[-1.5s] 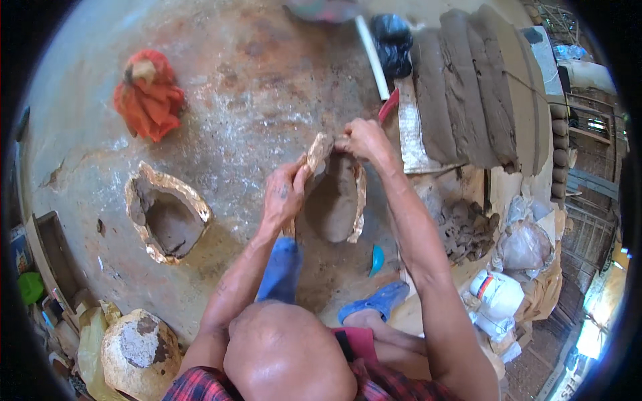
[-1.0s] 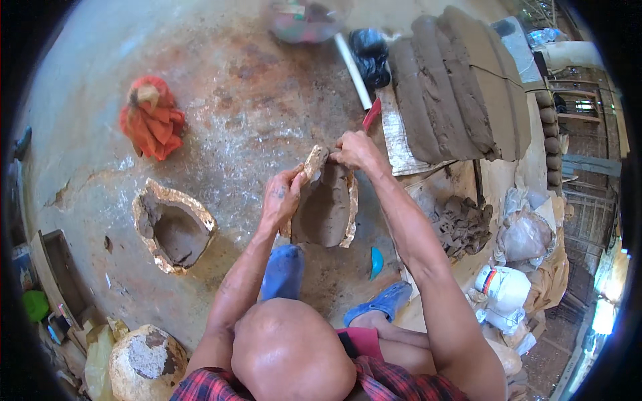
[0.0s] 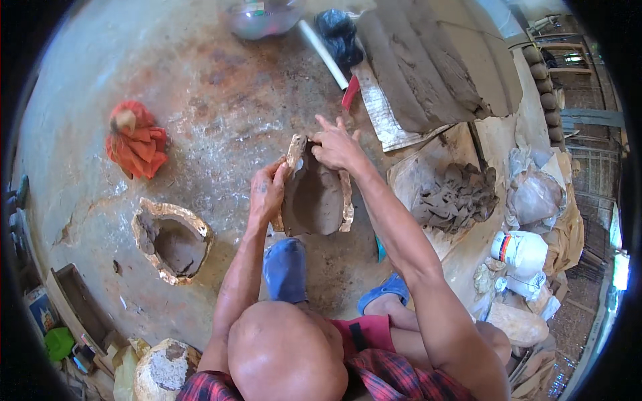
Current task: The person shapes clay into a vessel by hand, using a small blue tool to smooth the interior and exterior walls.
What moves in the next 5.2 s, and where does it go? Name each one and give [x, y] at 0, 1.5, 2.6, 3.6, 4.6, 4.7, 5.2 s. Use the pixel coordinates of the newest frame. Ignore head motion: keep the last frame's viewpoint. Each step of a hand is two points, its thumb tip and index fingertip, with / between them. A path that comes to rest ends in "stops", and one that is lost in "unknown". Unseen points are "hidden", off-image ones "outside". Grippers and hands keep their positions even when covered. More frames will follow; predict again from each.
small blue scraper: [379, 248] [379, 248] [381, 240] [305, 134] [312, 146] [311, 148] [322, 169]
left hand: [285, 168]/[284, 162] [290, 162]/[288, 161] [307, 172]/[279, 140] [306, 161]/[282, 145] [309, 159]/[289, 136] [304, 156]/[287, 138] [270, 168]/[253, 157]
right hand: [318, 152]/[312, 138] [317, 141]/[318, 132] [388, 242]/[396, 240] [319, 132]/[312, 127] [317, 142]/[312, 137] [315, 142]/[311, 138] [329, 167]/[329, 164]

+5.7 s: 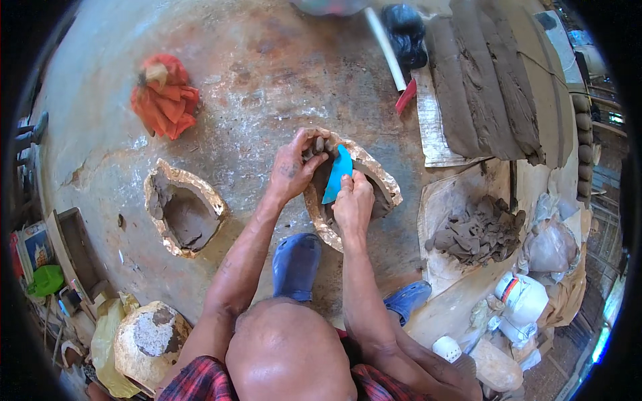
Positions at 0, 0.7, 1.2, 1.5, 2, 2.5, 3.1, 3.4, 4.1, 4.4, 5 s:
small blue scraper: [338, 174] [427, 189] [425, 207] stops
small piece of clay: [319, 145] [263, 149] [268, 155] [272, 159] [278, 165] [302, 169] hidden hidden hidden [410, 222] [403, 196]
left hand: [324, 155]/[321, 136] [261, 149]/[260, 133] [328, 150]/[347, 135] [303, 145]/[306, 105] [287, 146]/[283, 101] [306, 141]/[313, 103] [440, 196]/[441, 177] [473, 244]/[474, 180] [414, 186]/[443, 134] [387, 170]/[425, 138] [345, 154]/[413, 129]
right hand: [346, 174]/[343, 176] [438, 183]/[442, 184] [318, 146]/[345, 86] [287, 204]/[324, 115] [467, 242]/[477, 244] [495, 242]/[497, 241] [469, 222]/[470, 178] [478, 256]/[478, 194] [469, 252]/[474, 161] [467, 214]/[460, 140] [427, 168]/[441, 128]

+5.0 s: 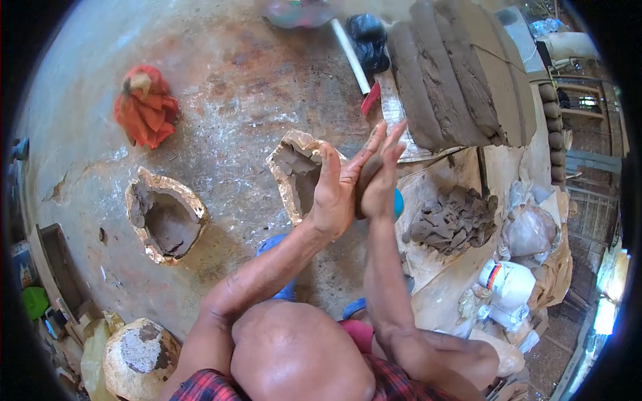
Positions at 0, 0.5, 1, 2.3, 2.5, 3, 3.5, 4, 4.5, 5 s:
clay-lined plaster mold half: [309, 179] [309, 179] [309, 179] [309, 179] [309, 179] [305, 196] [307, 196] [313, 197] [316, 189] [317, 183]
small piece of clay: [367, 182] [330, 178] [325, 170] [320, 139] [321, 150] [311, 159] hidden hidden hidden hidden
left hand: [311, 144]/[371, 124] [287, 138]/[330, 116] [280, 126]/[339, 108] [303, 157]/[303, 149] [302, 154]/[303, 151] [308, 154]/[301, 155] [308, 159]/[303, 154] [315, 162]/[302, 155] [335, 117]/[327, 104] [291, 190]/[277, 180]
right hand: [385, 152]/[397, 122] [431, 210]/[426, 138] [351, 146]/[378, 121] [318, 138]/[327, 134] [322, 153]/[330, 144] [315, 163]/[319, 159] [312, 163]/[319, 159] [464, 204]/[470, 202] [338, 192]/[357, 176] [331, 198]/[354, 199]

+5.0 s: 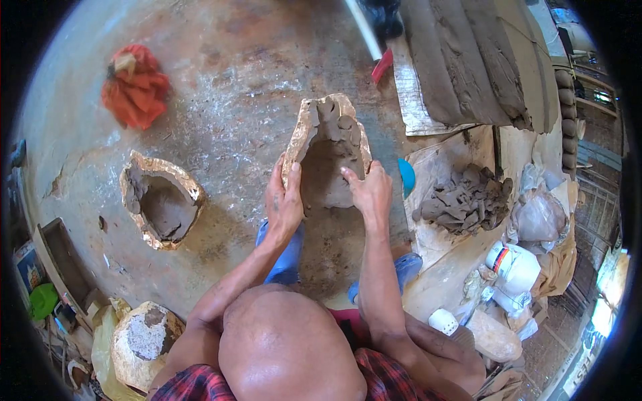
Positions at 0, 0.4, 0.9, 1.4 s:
clay-lined plaster mold half: [327, 156] [336, 139] [338, 134] [334, 133]
small blue scraper: [406, 176] [408, 174] [425, 158] [279, 118]
left hand: [298, 163]/[283, 152] [314, 87]/[310, 93] [313, 117]/[300, 86] [326, 174]/[300, 154]
right hand: [343, 172]/[367, 172] [401, 179]/[419, 171] [418, 164]/[423, 165] [314, 116]/[325, 121]

